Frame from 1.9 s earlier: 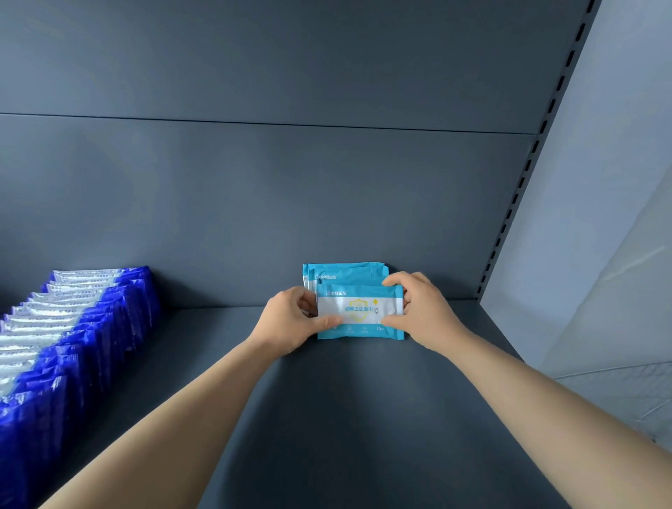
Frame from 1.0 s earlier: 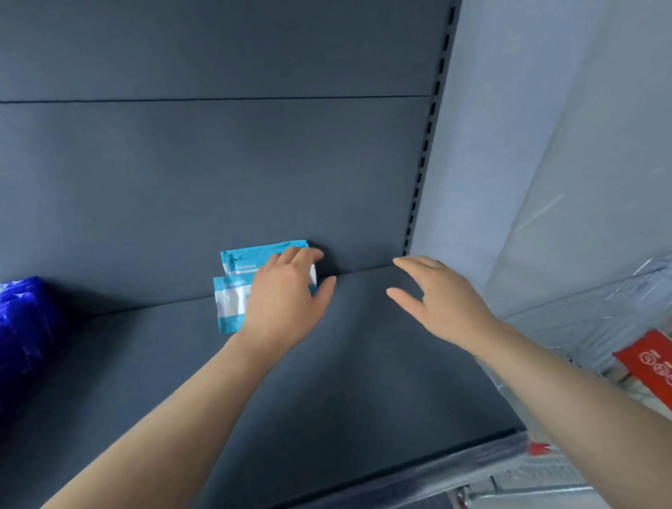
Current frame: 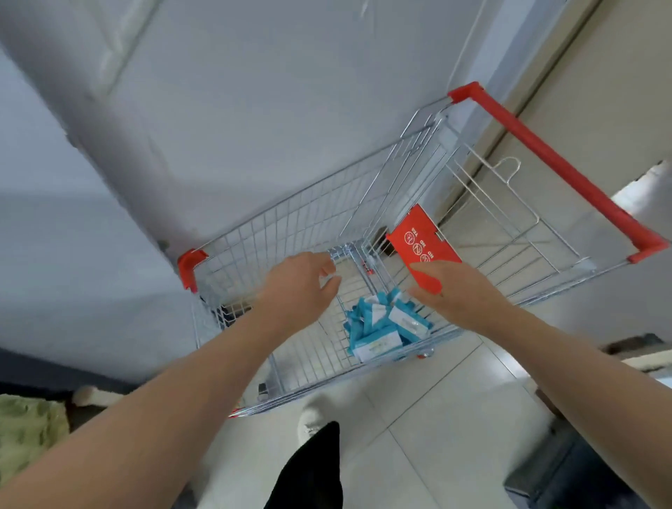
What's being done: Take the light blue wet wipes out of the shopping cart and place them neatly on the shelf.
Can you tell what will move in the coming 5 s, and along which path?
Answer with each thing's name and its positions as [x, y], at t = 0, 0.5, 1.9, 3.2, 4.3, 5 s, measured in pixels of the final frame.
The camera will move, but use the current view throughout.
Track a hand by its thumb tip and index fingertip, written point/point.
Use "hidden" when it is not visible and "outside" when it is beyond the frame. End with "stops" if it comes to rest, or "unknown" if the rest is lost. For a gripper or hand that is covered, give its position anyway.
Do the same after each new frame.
light blue wet wipes pack: [377, 343] [377, 343] [369, 311] [343, 288] hidden hidden
light blue wet wipes pack: [410, 321] [410, 321] [409, 295] [388, 260] hidden hidden
light blue wet wipes pack: hidden hidden [386, 281] [366, 241] hidden hidden
left hand: [339, 271]/[335, 268] [367, 315]/[365, 311] [365, 318]/[358, 318] [342, 288]/[333, 286] unknown
right hand: [405, 288]/[407, 263] [402, 304]/[400, 293] [417, 285]/[415, 287] [399, 250]/[397, 249] unknown

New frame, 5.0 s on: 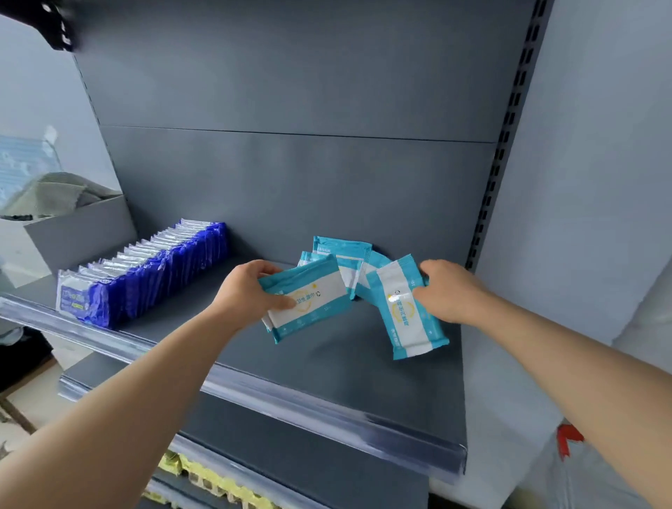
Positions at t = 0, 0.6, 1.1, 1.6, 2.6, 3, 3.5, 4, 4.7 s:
light blue wet wipes pack: [307, 298] [309, 287] [298, 285] [288, 287] [297, 292] [290, 295] [310, 288] [311, 281] [317, 260]
light blue wet wipes pack: hidden [319, 263] [314, 264] [325, 276] [324, 255] [315, 288] [323, 267] [319, 259] hidden
light blue wet wipes pack: [407, 306] [394, 287] [384, 313] [369, 315] [369, 315] [369, 315] [374, 312] [339, 274] [316, 275]
light blue wet wipes pack: [374, 275] [380, 256] [378, 289] [371, 289] [353, 290] [353, 290] [353, 290] [353, 290] [396, 301]
left hand: [294, 306]/[283, 276] [294, 286]/[300, 260] [284, 282]/[292, 260] [275, 281]/[279, 269] [290, 279]/[290, 273] [292, 278]/[282, 263] [299, 267]/[290, 273] [299, 273]/[297, 271] [311, 277]/[299, 260]
right hand: [422, 289]/[424, 291] [418, 277]/[418, 281] [410, 304]/[415, 307] [342, 263]/[341, 266] [334, 257]/[336, 247] [312, 265]/[314, 261] [378, 314]/[412, 288] [365, 284]/[373, 280] [393, 303]/[405, 306]

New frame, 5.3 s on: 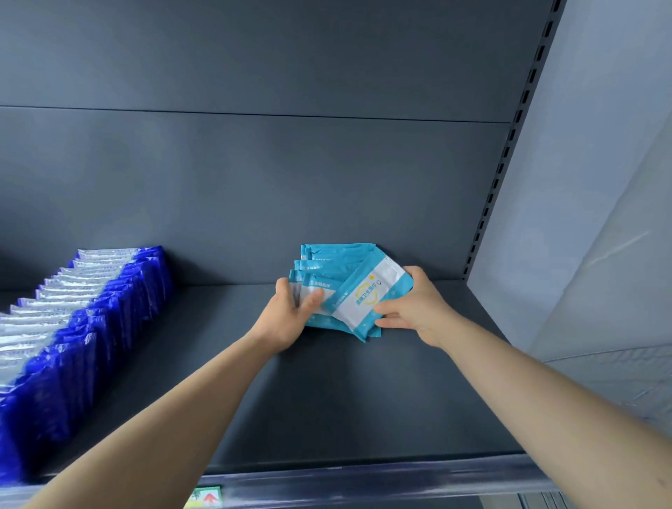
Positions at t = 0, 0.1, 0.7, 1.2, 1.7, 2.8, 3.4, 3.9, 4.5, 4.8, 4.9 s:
light blue wet wipes pack: [368, 293] [360, 296] [341, 292] [337, 295] [336, 303] hidden hidden hidden hidden hidden hidden
light blue wet wipes pack: hidden hidden hidden hidden hidden hidden hidden hidden outside [645, 497] [644, 494]
left hand: [324, 293]/[300, 291] [340, 314]/[303, 289] [326, 305]/[306, 279] [318, 294]/[300, 277] [317, 301]/[290, 273] outside outside outside [668, 507]/[650, 489] [647, 496]/[634, 486] [641, 486]/[633, 482]
right hand: [375, 312]/[387, 282] [364, 313]/[373, 291] [360, 310]/[382, 276] [352, 315]/[376, 265] [370, 307]/[384, 268] outside outside outside outside outside outside

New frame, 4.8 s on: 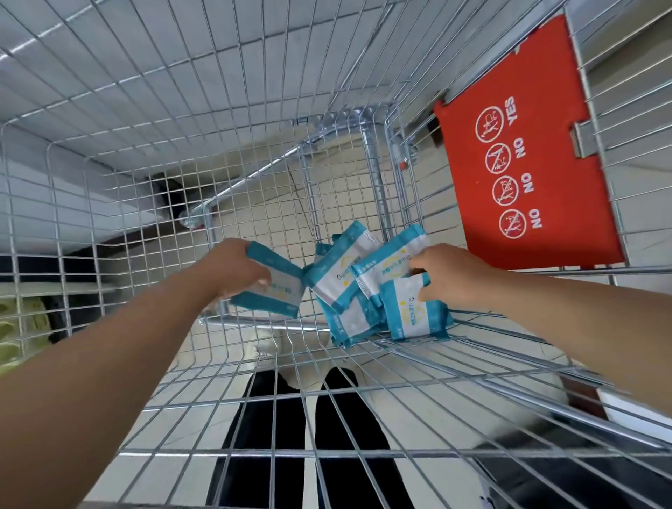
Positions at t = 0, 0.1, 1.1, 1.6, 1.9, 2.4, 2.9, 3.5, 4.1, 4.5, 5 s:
light blue wet wipes pack: [269, 280] [263, 280] [319, 296] outside hidden hidden hidden hidden hidden hidden hidden
light blue wet wipes pack: [341, 265] [341, 265] [340, 257] outside hidden hidden hidden hidden hidden hidden hidden
light blue wet wipes pack: [413, 305] [412, 304] [402, 266] [186, 54] hidden hidden hidden hidden hidden hidden hidden
left hand: [266, 282]/[266, 262] [259, 270]/[258, 261] [319, 288]/[321, 270] outside unknown
right hand: [418, 292]/[405, 269] [418, 287]/[407, 268] [423, 226]/[414, 225] outside unknown

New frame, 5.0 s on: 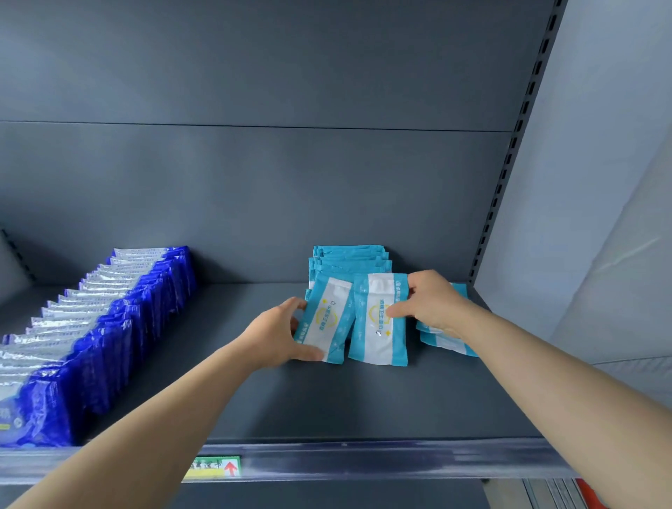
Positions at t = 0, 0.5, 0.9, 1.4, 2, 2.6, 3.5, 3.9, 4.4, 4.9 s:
light blue wet wipes pack: [327, 318] [337, 321] [341, 296] [364, 308] [351, 299] hidden hidden hidden hidden hidden
light blue wet wipes pack: [379, 319] [372, 306] [355, 332] [362, 343] [374, 332] [379, 342] [379, 342] [379, 342] hidden hidden
light blue wet wipes pack: [445, 325] [445, 325] [445, 325] [433, 308] [425, 276] [407, 290] [399, 283] [389, 277] [415, 293] [367, 324]
light blue wet wipes pack: [449, 343] [449, 343] [454, 342] [459, 340] [395, 305] [354, 306] [345, 290] [348, 337] [350, 325] [333, 305]
left hand: [326, 351]/[314, 307] [306, 307]/[304, 289] [329, 335]/[316, 305] [318, 319]/[326, 321] [343, 314]/[330, 318] [327, 321]/[320, 323] [317, 303]/[335, 282] [351, 309]/[348, 294] [329, 318]/[328, 306] [357, 342]/[332, 316]
right hand: [386, 315]/[386, 302] [374, 303]/[364, 270] [357, 312]/[357, 285] [430, 323]/[453, 310] [420, 291]/[413, 279] [401, 300]/[396, 290] [399, 296]/[393, 282] [393, 288]/[385, 276] [410, 313]/[406, 291] [379, 331]/[379, 327]

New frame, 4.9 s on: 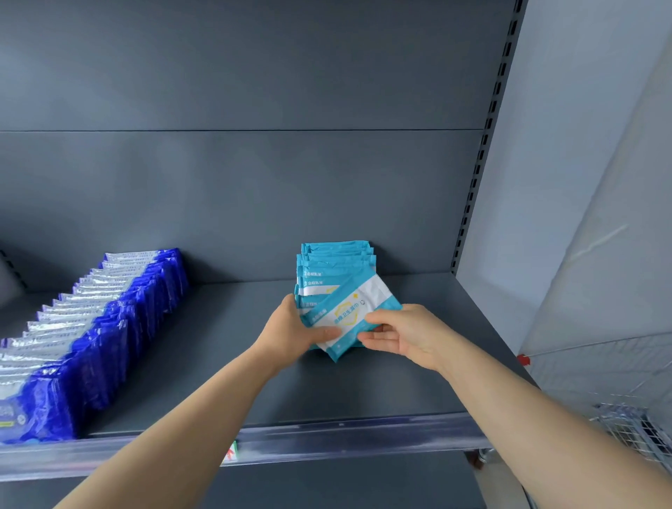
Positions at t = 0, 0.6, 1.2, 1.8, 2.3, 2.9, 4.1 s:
light blue wet wipes pack: [352, 313] [340, 305] [338, 310] [336, 312] [333, 330] hidden hidden
light blue wet wipes pack: [320, 297] [328, 275] [333, 271] [333, 279] [342, 292] hidden hidden
left hand: [344, 331]/[320, 308] [327, 316]/[307, 293] [327, 333]/[294, 256] [325, 334]/[300, 275] [448, 311]/[433, 295] outside outside/[666, 501]
right hand: [365, 320]/[365, 317] [364, 323]/[360, 297] [353, 331]/[365, 255] [350, 333]/[355, 267] [482, 317]/[486, 288] outside outside

